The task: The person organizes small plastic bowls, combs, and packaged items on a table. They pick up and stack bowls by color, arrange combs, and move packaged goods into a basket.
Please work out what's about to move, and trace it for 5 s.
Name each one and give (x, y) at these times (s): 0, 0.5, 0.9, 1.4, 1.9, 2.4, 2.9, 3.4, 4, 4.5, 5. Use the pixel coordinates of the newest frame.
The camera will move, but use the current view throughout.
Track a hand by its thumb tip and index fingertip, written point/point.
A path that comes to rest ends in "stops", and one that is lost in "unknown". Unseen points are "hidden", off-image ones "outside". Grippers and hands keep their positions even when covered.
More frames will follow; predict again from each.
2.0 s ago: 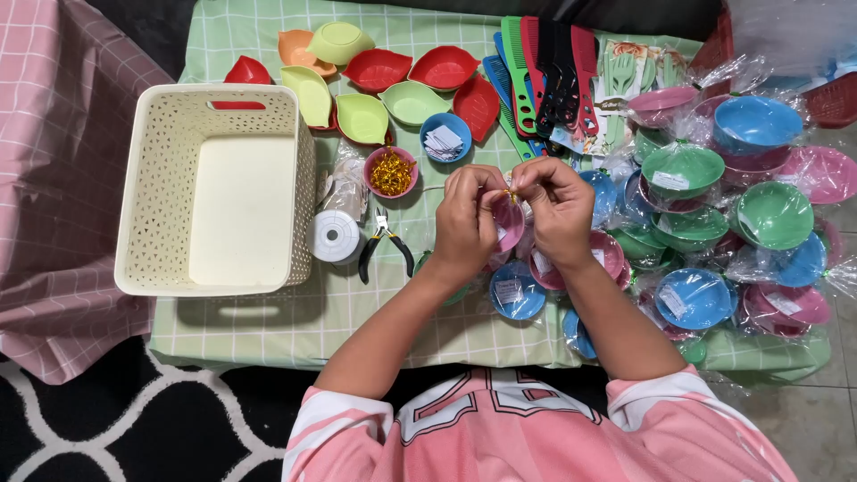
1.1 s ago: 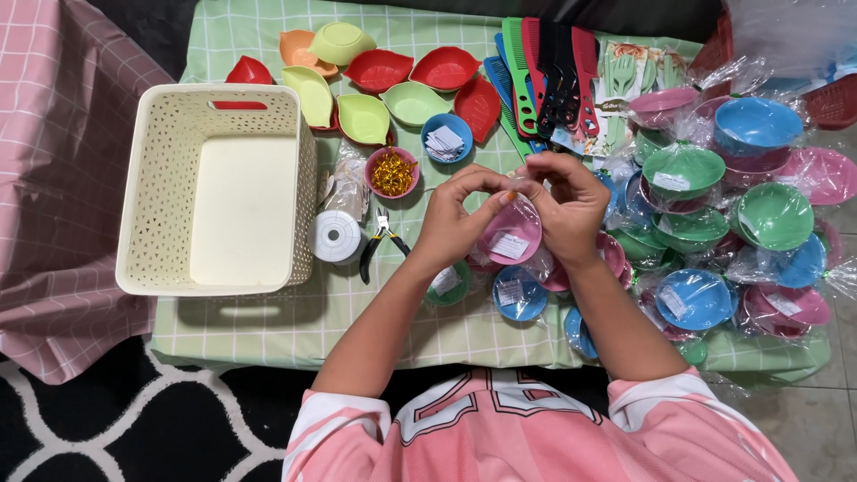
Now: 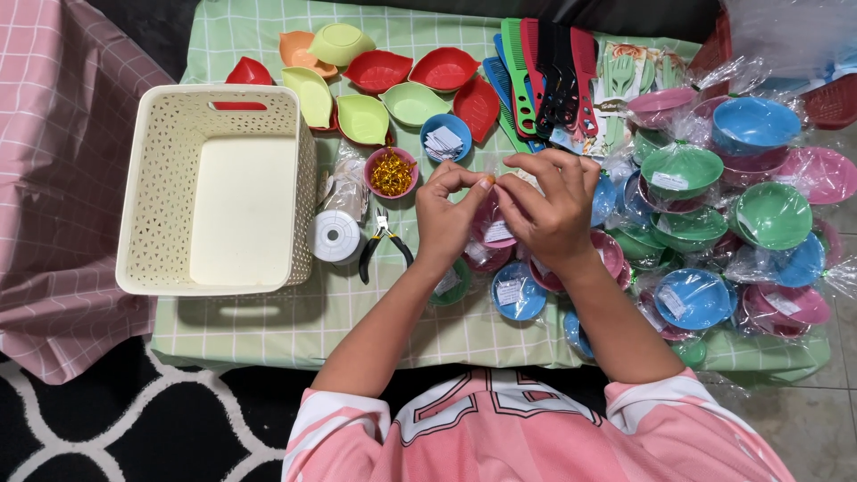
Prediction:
pink bowl in clear bag: (495, 217) (501, 214) (503, 213) (504, 215) (503, 212) (509, 212) (526, 202) (583, 154) (572, 144) (524, 127) (493, 175)
left hand: (488, 182)/(490, 178) (491, 180)/(493, 177) (497, 180)/(499, 178) (507, 189)/(504, 185) (492, 179)/(496, 162) (505, 187)/(496, 157) (479, 167)/(478, 147) (430, 214)/(444, 204) (429, 184)/(440, 188) (382, 186)/(388, 163) (398, 204)/(399, 188)
right hand: (499, 179)/(501, 183) (504, 179)/(506, 183) (506, 171)/(511, 170) (523, 178)/(523, 184) (502, 177)/(515, 165) (500, 174)/(503, 174) (533, 159)/(530, 162) (627, 130)/(638, 126) (606, 117)/(599, 119) (547, 96)/(543, 96) (520, 148)/(513, 118)

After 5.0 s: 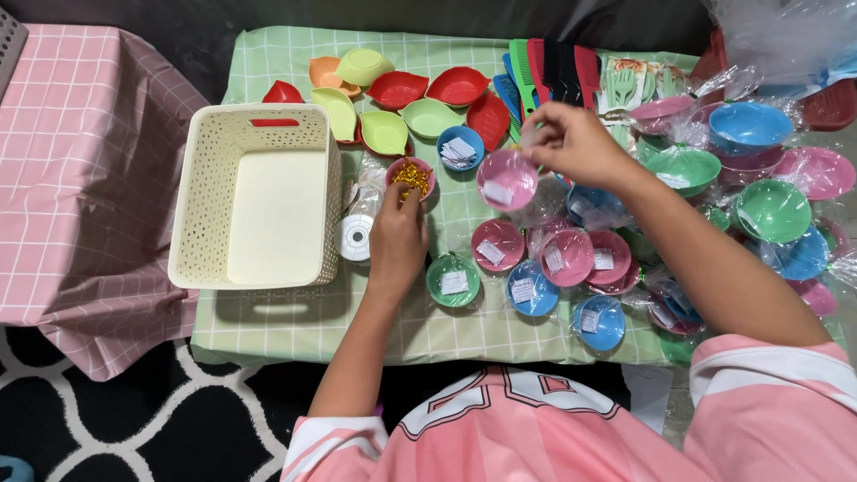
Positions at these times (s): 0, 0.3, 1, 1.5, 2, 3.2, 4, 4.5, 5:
pink bowl in clear bag: (506, 179) (496, 254) stops
red leaf-shaped dish: (458, 86) (458, 86) (458, 86) (458, 86) (455, 93) (478, 91) (491, 131) (491, 135) hidden
red leaf-shaped dish: (398, 90) (398, 90) (398, 90) (398, 90) (398, 90) (398, 90) (398, 90) (400, 70) (475, 120)
blue bowl of paper labels: (459, 149) (459, 149) (458, 149) (465, 182) stops
left hand: (418, 210)/(420, 196) (414, 218)/(412, 187) (415, 205)/(422, 183) (439, 219)/(422, 184) (388, 222)/(382, 211) (322, 257)/(314, 251) (322, 260)/(316, 255) stops
right hand: (531, 155)/(524, 128) (498, 223)/(487, 210) (474, 165)/(476, 162) (461, 129)/(461, 131) (476, 83)/(463, 72) (493, 67)/(480, 66) (463, 127)/(457, 103) (434, 76)/(439, 80) (518, 131)/(521, 133)

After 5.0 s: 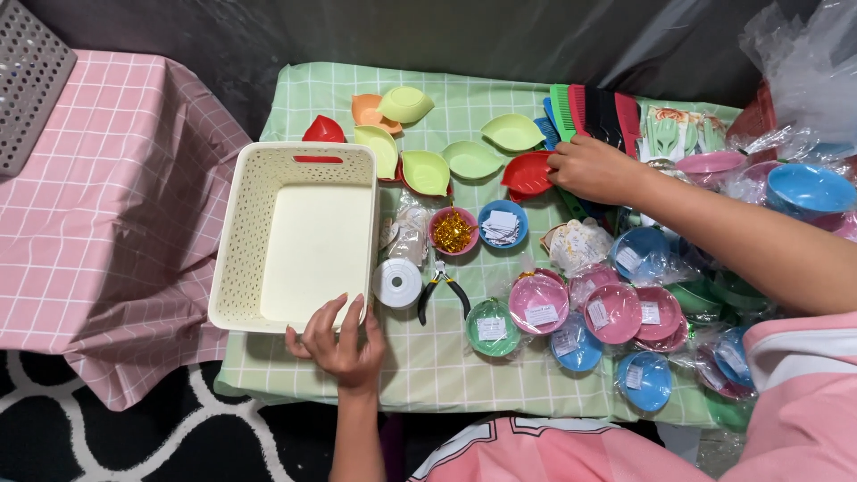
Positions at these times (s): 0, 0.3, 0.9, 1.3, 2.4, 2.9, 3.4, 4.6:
pale green leaf-shaped dish: (473, 159) (473, 159) (473, 159) (458, 155) (501, 135) (501, 134) (508, 131) (516, 127)
lime leaf-shaped dish: (424, 171) (424, 171) (471, 157) (458, 142) (500, 124) (499, 123) (507, 107) (491, 96)
right hand: (560, 177)/(563, 178) (467, 186)/(459, 176) (498, 174)/(506, 176) (473, 157)/(476, 165) (504, 144)/(499, 107) (509, 157)/(499, 103) (514, 140)/(506, 88) (535, 123)/(535, 112)

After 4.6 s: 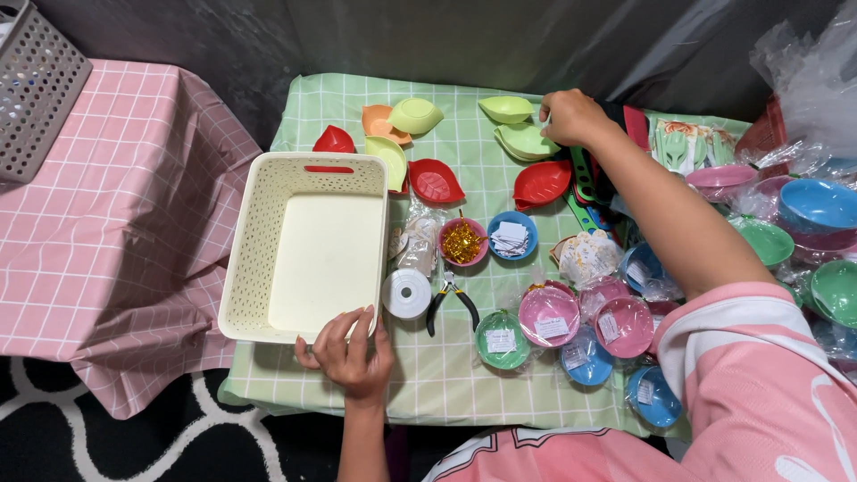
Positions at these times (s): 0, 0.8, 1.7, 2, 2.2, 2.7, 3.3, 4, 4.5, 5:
pale green leaf-shaped dish: (526, 139) (540, 115) (520, 138) (513, 143) (511, 145) (501, 150) (501, 150) (501, 150) hidden hidden
lime leaf-shaped dish: (506, 108) (506, 108) (506, 108) (506, 108) (506, 108) (506, 108) (502, 108) (493, 145) (484, 146) (508, 145)
right hand: (545, 135)/(544, 124) (532, 97)/(543, 108) (544, 131)/(546, 124) (531, 142)/(541, 128) (521, 139)/(537, 127) (540, 124)/(538, 132) (522, 98)/(519, 80) (514, 131)/(513, 130) (474, 171)/(484, 126) (418, 143)/(399, 100)

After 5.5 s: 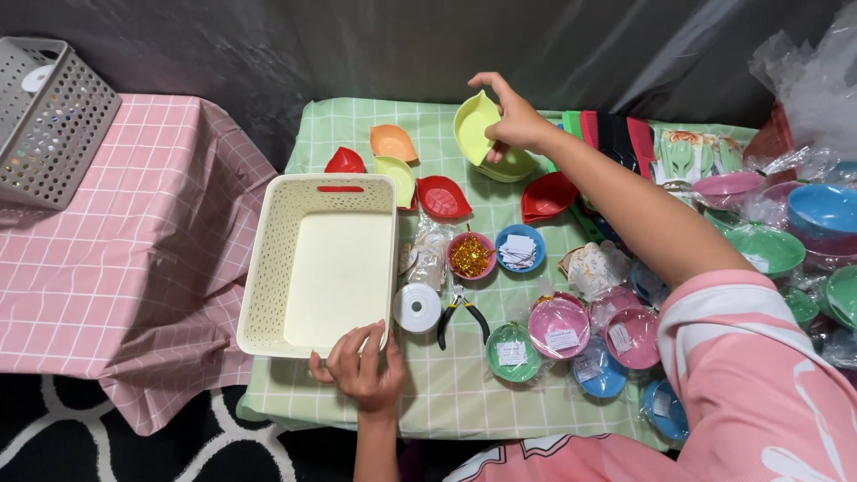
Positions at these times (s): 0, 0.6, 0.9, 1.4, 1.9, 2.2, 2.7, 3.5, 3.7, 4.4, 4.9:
red leaf-shaped dish: (549, 195) (549, 195) (549, 195) (549, 195) (549, 195) (549, 195) (548, 209) (476, 148) (476, 148) (501, 93) (478, 140)
red leaf-shaped dish: hidden hidden hidden hidden hidden hidden (547, 218) (475, 160) stops
lime leaf-shaped dish: (477, 129) (508, 153) (505, 162) (504, 167) (524, 128) (535, 130) stops
right hand: (494, 135)/(471, 87) (539, 151)/(534, 137) (523, 153)/(534, 152) (497, 177)/(491, 131) (502, 144)/(536, 125) (504, 133)/(543, 113) (542, 190)/(534, 196) (491, 125)/(456, 106) (496, 113)/(486, 100) (530, 71)/(504, 65) (496, 154)/(497, 114)

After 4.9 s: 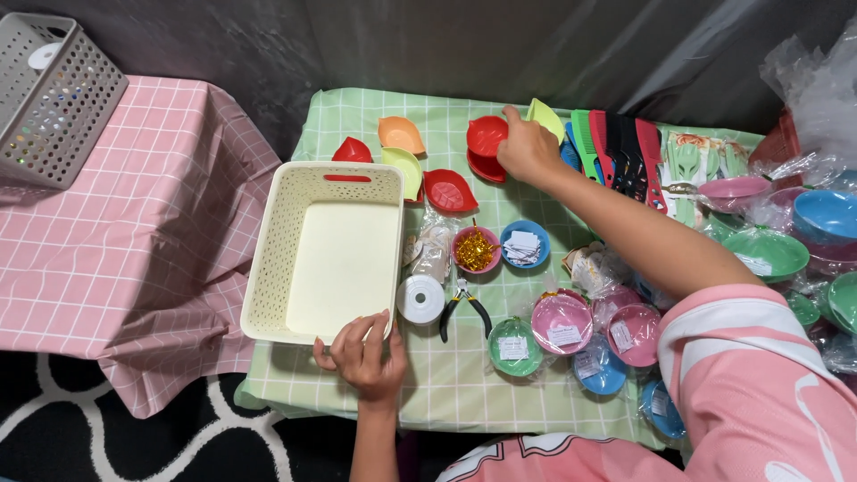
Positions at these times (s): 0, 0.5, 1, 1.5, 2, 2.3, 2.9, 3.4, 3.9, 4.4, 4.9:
red leaf-shaped dish: (487, 135) (486, 155) (476, 150) (499, 140) (499, 140) hidden hidden hidden hidden hidden hidden
red leaf-shaped dish: (450, 191) (450, 191) (450, 191) (449, 192) (483, 136) (492, 150) (494, 141) (496, 133) stops
lime leaf-shaped dish: (404, 170) (404, 170) (404, 170) (404, 170) (404, 170) (404, 170) (404, 170) (404, 170) (403, 166) (548, 120) (542, 127)
orange leaf-shaped dish: (400, 135) (400, 135) (400, 135) (400, 135) (400, 135) (400, 135) (400, 135) (416, 136) (436, 139) stops
left hand: (392, 322)/(386, 317) (392, 323)/(387, 316) (392, 322)/(387, 318) (391, 323)/(387, 318) (391, 323)/(387, 319) (392, 325)/(386, 318) (388, 325)/(385, 326) (374, 330)/(378, 334) stops
right hand: (504, 151)/(506, 110) (474, 142)/(509, 128) (490, 154)/(458, 143) (451, 168)/(461, 164) (490, 110)/(472, 118) (491, 131)/(488, 144) (455, 139)/(444, 109) (449, 137)/(450, 145) (430, 154)/(421, 160) (558, 116)/(569, 112) (560, 130)/(563, 118)

